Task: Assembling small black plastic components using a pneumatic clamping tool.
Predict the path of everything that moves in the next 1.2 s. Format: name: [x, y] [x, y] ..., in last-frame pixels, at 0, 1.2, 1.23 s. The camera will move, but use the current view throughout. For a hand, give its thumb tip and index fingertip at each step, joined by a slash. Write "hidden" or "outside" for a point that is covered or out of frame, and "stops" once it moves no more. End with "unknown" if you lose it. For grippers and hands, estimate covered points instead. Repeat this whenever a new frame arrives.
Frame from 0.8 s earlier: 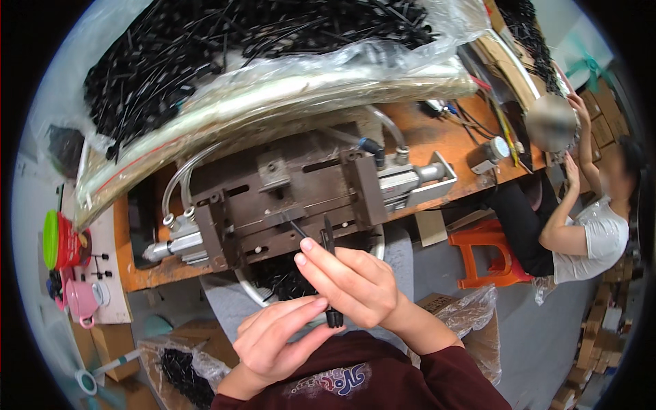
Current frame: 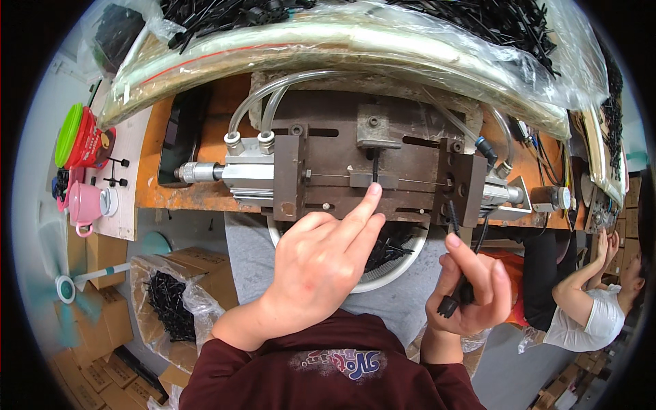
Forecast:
black plastic rod with cap: [466, 269] [377, 176] [377, 176]
black plastic rod with cap: [458, 246] [479, 260] [478, 259]
right hand: [446, 258]/[490, 253] [445, 285]/[507, 247] [444, 303]/[502, 248]

